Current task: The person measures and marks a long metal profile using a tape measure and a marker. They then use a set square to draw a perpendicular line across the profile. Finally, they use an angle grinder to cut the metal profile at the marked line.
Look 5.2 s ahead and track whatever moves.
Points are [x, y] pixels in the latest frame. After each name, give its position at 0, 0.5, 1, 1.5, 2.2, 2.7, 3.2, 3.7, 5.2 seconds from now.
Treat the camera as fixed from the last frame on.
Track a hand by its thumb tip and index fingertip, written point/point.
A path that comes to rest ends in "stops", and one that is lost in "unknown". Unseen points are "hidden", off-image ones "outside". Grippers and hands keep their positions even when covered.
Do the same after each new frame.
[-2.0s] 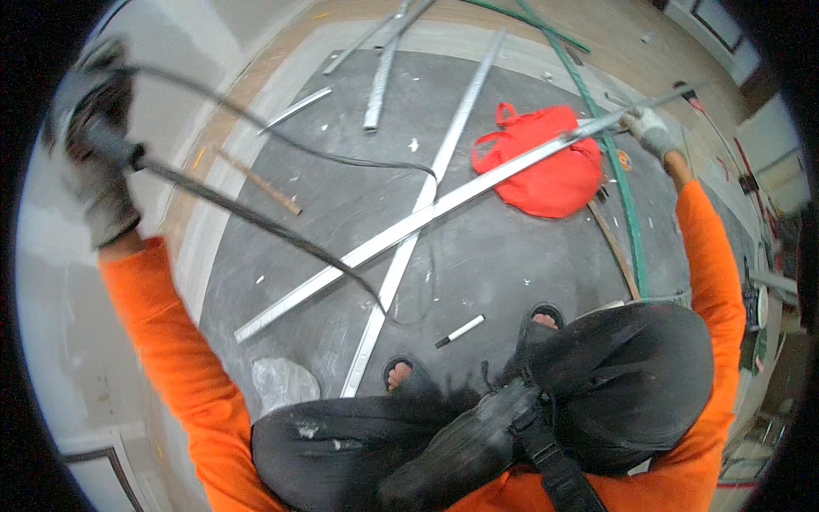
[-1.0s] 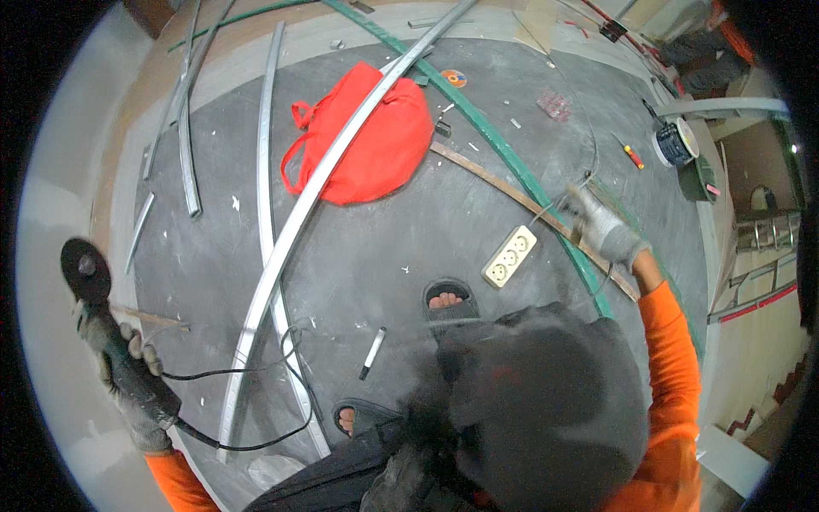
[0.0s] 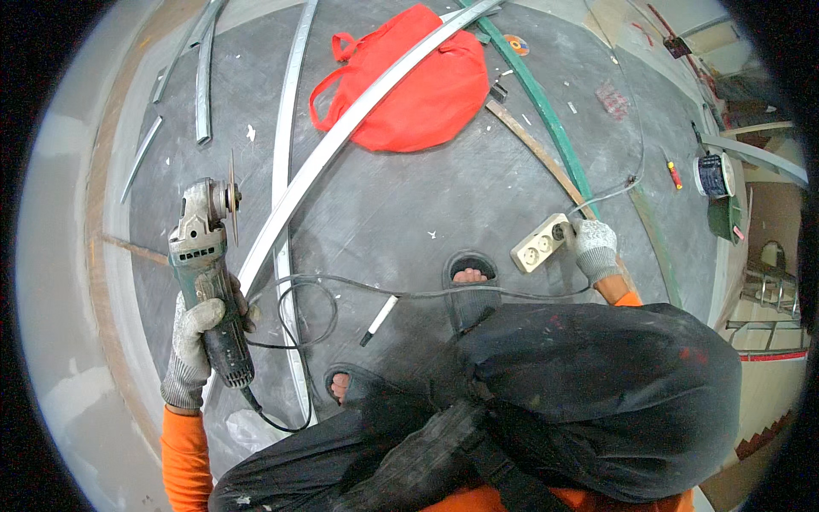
angle grinder with power cord: [209, 275] [216, 266] [214, 222] outside hidden hidden hidden [79, 422] [109, 401]
cream power strip: [540, 243] [542, 241] [534, 248] [534, 248] [534, 248] [535, 112] [421, 8] [409, 3] [409, 3]
left hand: [216, 304]/[232, 282] [225, 293]/[243, 274] [219, 243]/[245, 228] outside/[305, 2] unknown
right hand: [563, 227]/[575, 233] [557, 230]/[568, 238] [549, 231]/[559, 234] [604, 297]/[593, 274] unknown

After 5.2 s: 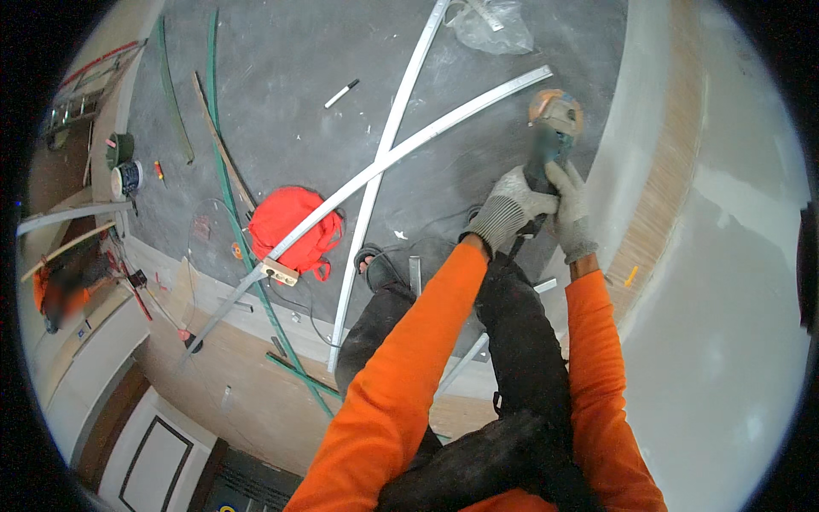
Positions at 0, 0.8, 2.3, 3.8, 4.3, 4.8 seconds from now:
angle grinder with power cord: [549, 151] [530, 129] [471, 141] stops
left hand: [559, 209]/[543, 191] [522, 171]/[509, 148] [411, 170]/[392, 160] stops
right hand: [550, 166]/[542, 158] [532, 136]/[530, 130] [465, 148]/[468, 143] stops

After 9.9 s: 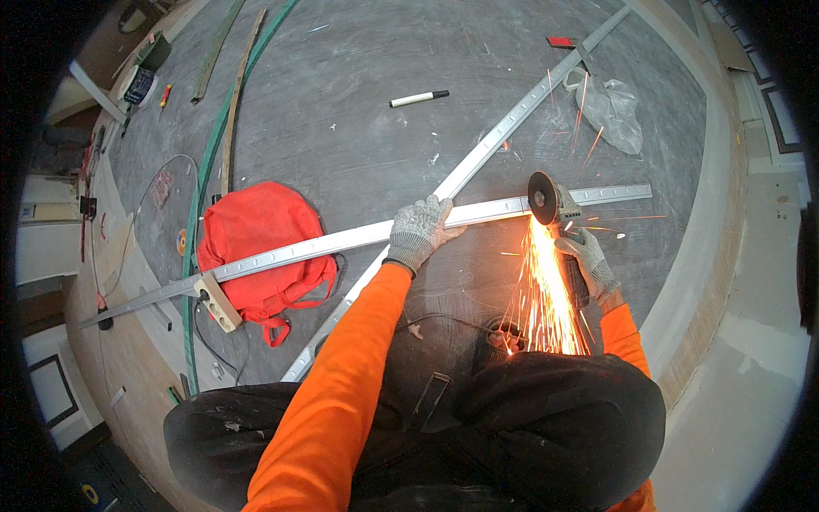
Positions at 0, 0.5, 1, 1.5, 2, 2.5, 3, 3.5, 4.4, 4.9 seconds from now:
angle grinder with power cord: [567, 233] [569, 232] [568, 232] [567, 231] [569, 233] [568, 232] [566, 233] [567, 233] [604, 238] [579, 231]
left hand: [464, 230]/[444, 206] [464, 230]/[446, 205] [463, 230]/[445, 207] [465, 229]/[443, 207] [464, 229]/[444, 207] [465, 229]/[444, 206] [464, 229]/[443, 206] [463, 230]/[444, 205] [450, 220]/[442, 199] [461, 214]/[440, 199]
right hand: [559, 240]/[559, 231] [559, 242]/[558, 232] [558, 242]/[557, 231] [557, 242]/[557, 230] [557, 242]/[559, 231] [557, 243]/[558, 232] [557, 243]/[557, 234] [556, 243]/[556, 234] [596, 242]/[593, 237] [570, 236]/[572, 227]

